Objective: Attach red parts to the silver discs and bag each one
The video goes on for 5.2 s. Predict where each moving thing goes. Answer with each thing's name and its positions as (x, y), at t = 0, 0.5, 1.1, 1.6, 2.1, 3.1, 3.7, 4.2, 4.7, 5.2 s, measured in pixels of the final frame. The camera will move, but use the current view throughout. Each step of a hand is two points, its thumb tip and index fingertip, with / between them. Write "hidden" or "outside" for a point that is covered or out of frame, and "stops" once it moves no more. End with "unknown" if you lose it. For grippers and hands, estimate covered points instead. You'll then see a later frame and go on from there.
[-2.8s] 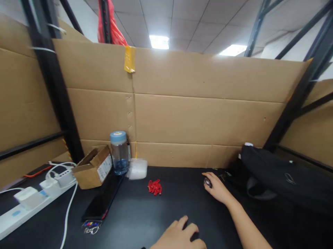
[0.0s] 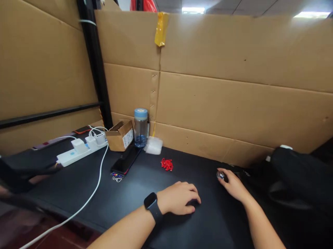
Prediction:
silver disc: (221, 176) (221, 176) (221, 176) (221, 176) (221, 176) (221, 175) (206, 167) (193, 171) (192, 174) (191, 174)
left hand: (195, 211)/(200, 204) (194, 206)/(200, 200) (185, 202)/(190, 184) (183, 198)/(189, 185) (169, 172)/(172, 172) (184, 174)/(183, 176) (188, 174)/(188, 172) (190, 174)/(189, 173) (189, 172)/(188, 172) (190, 173)/(190, 175)
right hand: (219, 177)/(217, 170) (219, 176)/(218, 167) (196, 196)/(194, 178) (197, 196)/(193, 180) (221, 177)/(222, 169) (223, 178)/(221, 169) (207, 172)/(207, 161) (194, 181)/(195, 168) (192, 184)/(193, 170) (192, 184)/(193, 170)

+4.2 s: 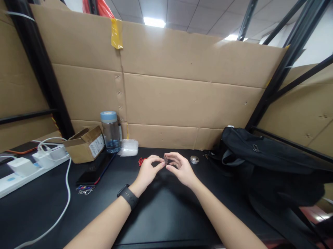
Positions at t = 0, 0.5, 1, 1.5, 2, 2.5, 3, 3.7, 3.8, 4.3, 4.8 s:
silver disc: (166, 159) (165, 161) (165, 162) (165, 163) (164, 163) (163, 165) (165, 163) (164, 163) (165, 165) (168, 170) (168, 174)
small red plastic part: (163, 162) (163, 162) (162, 163) (161, 163) (161, 163) hidden hidden (164, 164) (164, 166) (168, 169) (168, 171)
left hand: (164, 163)/(164, 163) (164, 162)/(163, 163) (164, 162)/(165, 164) (164, 163)/(164, 165) (163, 163)/(164, 165) (164, 165)/(165, 166) (164, 164)/(165, 165) (166, 164)/(166, 167) (163, 162)/(164, 163) (166, 173)/(170, 167) (146, 165)/(149, 160)
right hand: (167, 167)/(167, 156) (166, 170)/(166, 158) (166, 170)/(166, 158) (166, 171)/(166, 159) (165, 171)/(166, 160) (164, 173)/(164, 161) (166, 168)/(168, 160) (168, 165)/(167, 165) (169, 166)/(168, 166) (172, 167)/(171, 169) (193, 161)/(192, 155)

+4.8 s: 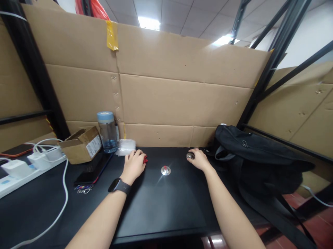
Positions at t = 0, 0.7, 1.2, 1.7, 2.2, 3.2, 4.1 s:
silver disc: (190, 156) (190, 156) (191, 154) (179, 152) (164, 159) (163, 159) (167, 167)
small red plastic part: hidden hidden (146, 159) (153, 157) (161, 161) (161, 161) (167, 167)
left hand: (143, 163)/(146, 158) (146, 159)/(146, 159) (143, 158)/(147, 158) (151, 158)/(152, 159) (163, 163)/(164, 162) (161, 162)/(162, 162) (168, 172)/(169, 169)
right hand: (189, 158)/(188, 153) (190, 157)/(189, 153) (190, 155)/(190, 151) (179, 157)/(179, 150) (165, 168)/(164, 155) (165, 161)/(165, 163) (170, 166)/(170, 169)

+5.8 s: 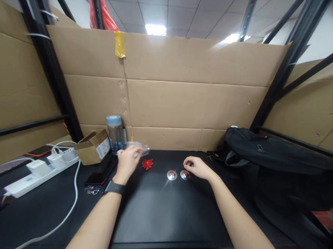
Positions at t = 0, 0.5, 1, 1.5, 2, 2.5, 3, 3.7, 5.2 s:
silver disc: (172, 176) (172, 176) (172, 176) (173, 175) (173, 164) (168, 151) (173, 154) (176, 156) (178, 161)
silver disc: (185, 175) (184, 175) (184, 174) (184, 173) (180, 159) (184, 153) (178, 155) (177, 156) (179, 161)
small red plastic part: (172, 174) (172, 174) (172, 173) (173, 173) (171, 163) (166, 151) (171, 154) (174, 156) hidden
small red plastic part: (186, 174) (186, 172) (186, 172) (187, 171) (182, 159) (186, 152) (180, 155) (179, 156) (183, 161)
small clear plastic bag: (140, 150) (175, 158) (171, 162) stops
left hand: (140, 152)/(143, 152) (171, 158)/(174, 156) (173, 169)/(171, 170) (174, 171)/(173, 174) (170, 161)/(171, 162) (165, 150)/(166, 152) (171, 153)/(171, 155) (175, 155)/(176, 158) (162, 169)/(169, 164)
right hand: (185, 166)/(184, 167) (186, 176)/(184, 175) (188, 174)/(186, 174) (188, 171)/(187, 172) (185, 159)/(184, 161) (188, 153)/(187, 154) (182, 155)/(181, 156) (181, 156)/(180, 156) (179, 167)/(177, 156)

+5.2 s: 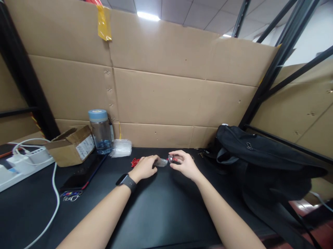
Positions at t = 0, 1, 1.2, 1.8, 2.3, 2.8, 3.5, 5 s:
silver disc: (170, 159) (176, 159) (173, 160) (175, 171) (173, 172) (169, 169) hidden (170, 163)
silver disc: (172, 159) (177, 160) (175, 161) (177, 171) (174, 171) (171, 168) hidden (171, 163)
small red plastic part: (175, 159) (181, 159) (178, 160) (179, 169) (176, 170) (173, 167) hidden hidden
small clear plastic bag: (162, 163) (164, 163) (167, 167) (169, 171) (165, 165) (164, 163) (164, 161) (168, 163)
left hand: (154, 168)/(160, 162) (158, 164)/(159, 160) (163, 167)/(162, 166) (163, 170)/(169, 172) (170, 179)/(172, 167) (170, 180)/(173, 160) (167, 175)/(170, 164) (162, 164)/(163, 158)
right hand: (171, 166)/(170, 155) (179, 166)/(173, 155) (175, 168)/(171, 158) (178, 178)/(171, 169) (175, 177)/(174, 173) (172, 173)/(172, 168) (168, 163)/(171, 163) (175, 164)/(173, 158)

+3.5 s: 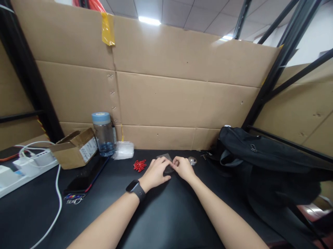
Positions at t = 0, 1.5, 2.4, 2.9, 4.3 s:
silver disc: hidden (172, 165) (171, 166) (173, 166) (143, 151)
silver disc: hidden (174, 165) (172, 166) (175, 166) (145, 151)
small clear plastic bag: (167, 163) (171, 165) (170, 166) (173, 166) (142, 151)
left hand: (170, 178)/(173, 166) (165, 166)/(165, 160) (167, 168)/(167, 163) (171, 176)/(177, 169) (124, 160)/(127, 150)
right hand: (170, 165)/(173, 166) (178, 167)/(175, 160) (175, 165)/(175, 169) (179, 163)/(181, 162) (192, 162)/(190, 159)

